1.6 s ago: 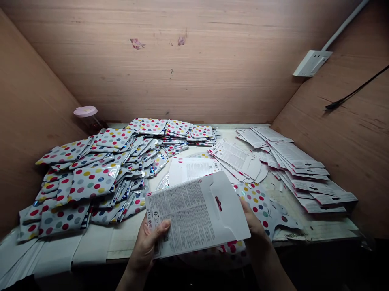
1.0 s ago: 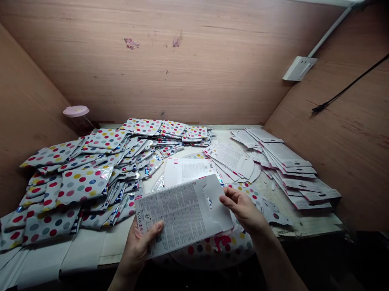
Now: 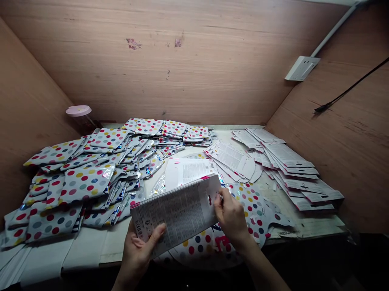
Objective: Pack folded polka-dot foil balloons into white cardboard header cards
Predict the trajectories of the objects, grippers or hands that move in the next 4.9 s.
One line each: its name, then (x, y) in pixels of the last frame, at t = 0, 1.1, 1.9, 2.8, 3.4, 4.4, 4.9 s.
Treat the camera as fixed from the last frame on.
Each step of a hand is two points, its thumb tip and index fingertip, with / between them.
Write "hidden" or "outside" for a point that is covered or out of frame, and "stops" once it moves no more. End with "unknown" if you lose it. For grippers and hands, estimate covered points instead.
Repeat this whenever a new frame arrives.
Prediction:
stack of white header cards: (177, 215) (202, 201) (193, 177) stops
stack of white header cards: (231, 158) (231, 158) (236, 158) (204, 169) (198, 223) (191, 234) (190, 230)
left hand: (164, 221)/(151, 209) (185, 201)/(174, 188) (187, 187)/(184, 187) (190, 209)/(171, 191) (171, 223)/(171, 214) (171, 230)/(166, 222) (169, 226)/(164, 219)
right hand: (220, 196)/(218, 200) (233, 199)/(225, 196) (219, 162)/(222, 156) (210, 174)/(210, 169) (226, 224)/(221, 216) (219, 225)/(212, 218) (214, 234)/(208, 220)

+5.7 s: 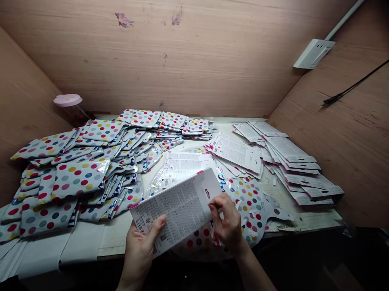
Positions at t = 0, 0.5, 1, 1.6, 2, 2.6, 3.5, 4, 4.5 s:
stack of white header cards: (179, 212) (178, 215) (180, 220) (196, 228) (205, 236) (190, 225) (188, 224) (186, 227) (186, 233)
left hand: (164, 217)/(154, 206) (157, 219)/(151, 205) (165, 227)/(157, 217) (169, 226)/(160, 208) (168, 225)/(163, 215) (165, 223)/(160, 215) (166, 223)/(159, 217) (170, 235)/(160, 225) (170, 241)/(159, 231)
right hand: (214, 208)/(209, 208) (217, 202)/(213, 191) (210, 203)/(212, 199) (237, 211)/(226, 216) (238, 241)/(239, 237) (242, 207)/(234, 206) (254, 208)/(232, 205) (227, 213)/(224, 210) (225, 218)/(221, 212)

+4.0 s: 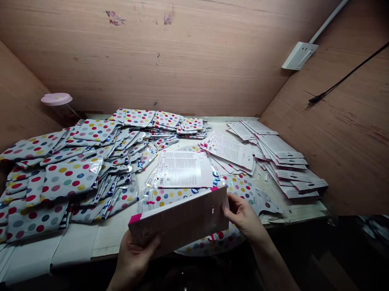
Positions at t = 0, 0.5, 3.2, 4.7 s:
stack of white header cards: (185, 170) (185, 170) (185, 172) (181, 215)
stack of white header cards: (180, 221) (180, 228) (235, 150) (235, 150)
left hand: (165, 231)/(155, 222) (165, 236)/(154, 227) (174, 165)/(165, 157) (163, 217)/(155, 206)
right hand: (221, 207)/(218, 205) (219, 212)/(215, 207) (202, 176)/(210, 167) (213, 211)/(205, 203)

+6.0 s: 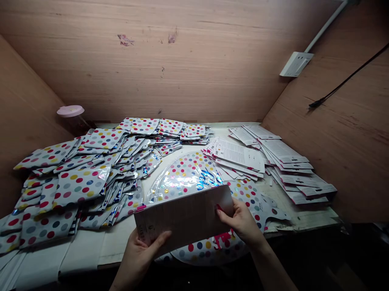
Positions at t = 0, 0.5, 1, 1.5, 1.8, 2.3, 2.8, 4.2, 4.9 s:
stack of white header cards: (185, 220) (192, 230) (196, 223) (182, 220) (178, 226) (182, 212) (182, 222) (184, 219) (192, 216)
left hand: (169, 230)/(163, 222) (172, 232)/(170, 218) (170, 228)/(168, 217) (163, 232)/(160, 224) (154, 242)/(148, 230) (167, 220)/(164, 213) (165, 231)/(160, 221) (170, 225)/(164, 209) (180, 220)/(173, 207)
right hand: (217, 210)/(216, 207) (233, 217)/(217, 212) (234, 217)/(217, 211) (228, 208)/(228, 216) (227, 217)/(225, 221) (217, 208)/(210, 206) (217, 210)/(214, 210) (224, 209)/(228, 211) (231, 209)/(228, 210)

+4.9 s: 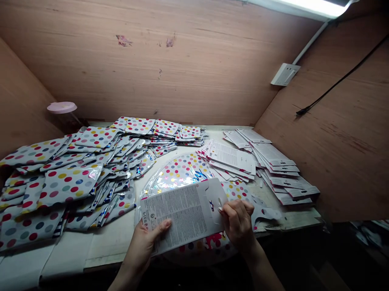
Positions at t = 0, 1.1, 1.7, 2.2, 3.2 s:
stack of white header cards: (184, 215) (163, 190) (164, 190) (173, 184) (179, 218)
left hand: (172, 218)/(166, 207) (151, 201)/(147, 192) (157, 201)/(153, 192) (171, 193)/(163, 181) (170, 189)/(177, 176)
right hand: (222, 208)/(219, 209) (213, 209)/(205, 195) (179, 251)/(179, 224) (241, 255)/(244, 244) (207, 217)/(211, 191)

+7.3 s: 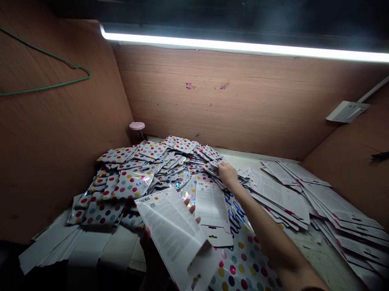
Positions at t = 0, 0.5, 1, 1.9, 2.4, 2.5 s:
single white header card: hidden (181, 219) (212, 242) (214, 233) stops
folded polka-dot foil balloon: (215, 165) (216, 246) hidden hidden hidden hidden
stack of folded polka-dot balloons: (222, 171) (228, 176) stops
right hand: (220, 170)/(219, 169) (223, 259)/(204, 244) (202, 265)/(197, 236) (233, 244)/(230, 246) (233, 246)/(231, 252) (241, 270)/(239, 277)

